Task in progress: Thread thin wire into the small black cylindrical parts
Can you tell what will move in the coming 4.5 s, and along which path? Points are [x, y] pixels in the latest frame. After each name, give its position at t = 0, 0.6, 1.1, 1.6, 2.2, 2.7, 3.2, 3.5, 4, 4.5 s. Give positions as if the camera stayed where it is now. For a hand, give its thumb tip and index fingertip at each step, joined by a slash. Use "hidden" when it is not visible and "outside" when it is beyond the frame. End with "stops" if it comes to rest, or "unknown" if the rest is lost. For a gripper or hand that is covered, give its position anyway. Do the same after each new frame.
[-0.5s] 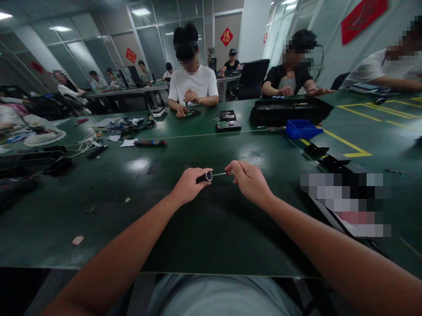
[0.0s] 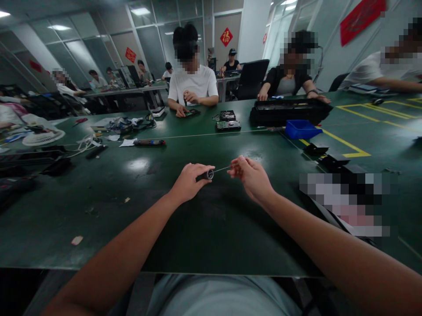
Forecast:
black cylindrical part with silver rim: [206, 176] [206, 177] [206, 178] [206, 177] [205, 174] [204, 176] [206, 177] [197, 165] [206, 178] hidden
left hand: [209, 179]/[214, 167] [211, 182]/[215, 170] [211, 183]/[214, 171] [211, 183]/[214, 171] [210, 179]/[214, 167] [208, 182]/[212, 171] [209, 182]/[212, 172] [203, 168]/[201, 158] [210, 179]/[212, 173] [197, 165]/[201, 168]
right hand: [237, 156]/[233, 163] [235, 159]/[232, 165] [229, 167]/[227, 168] [233, 164]/[227, 165] [237, 156]/[233, 162] stops

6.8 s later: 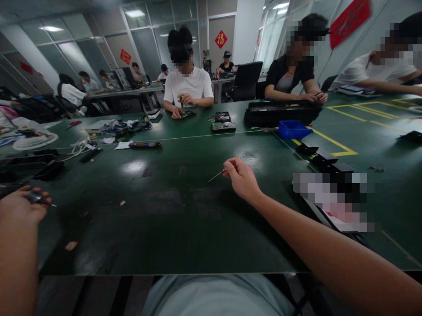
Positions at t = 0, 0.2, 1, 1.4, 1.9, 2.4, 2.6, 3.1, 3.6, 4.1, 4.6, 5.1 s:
black cylindrical part with silver rim: hidden [35, 198] [64, 181] [137, 165] [205, 178] [203, 179] [201, 176] stops
right hand: [226, 162]/[224, 167] [226, 163]/[224, 168] [225, 163]/[223, 167] [225, 163]/[224, 168] [226, 162]/[225, 166] [227, 162]/[225, 167] [230, 161]/[228, 163] [228, 162]/[226, 163] [224, 162]/[233, 177] [220, 168]/[228, 175] [224, 164]/[219, 173] [224, 167]/[219, 170]

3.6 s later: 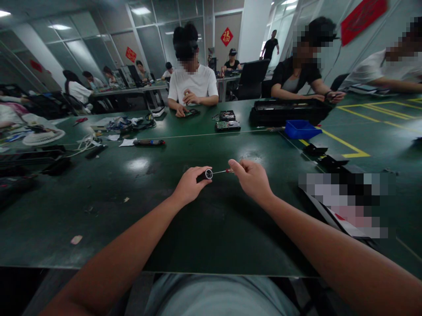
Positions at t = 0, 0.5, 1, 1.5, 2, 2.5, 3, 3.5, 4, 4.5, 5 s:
right hand: [230, 161]/[238, 176] [225, 167]/[234, 174] [229, 163]/[224, 172] [229, 166]/[224, 169] [237, 155]/[232, 162] [235, 156]/[232, 162] [229, 161]/[237, 177] [225, 171]/[224, 172] [227, 169]/[222, 166] [233, 159]/[230, 163] [236, 155]/[233, 162]

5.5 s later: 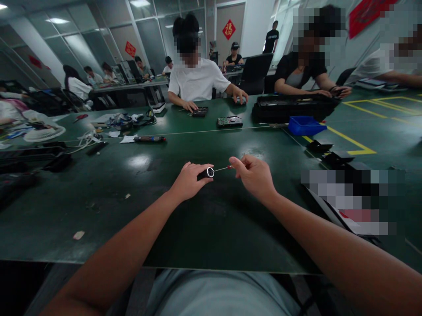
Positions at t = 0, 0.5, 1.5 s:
right hand: [230, 158]/[235, 171] [230, 161]/[228, 168] [233, 159]/[227, 165]

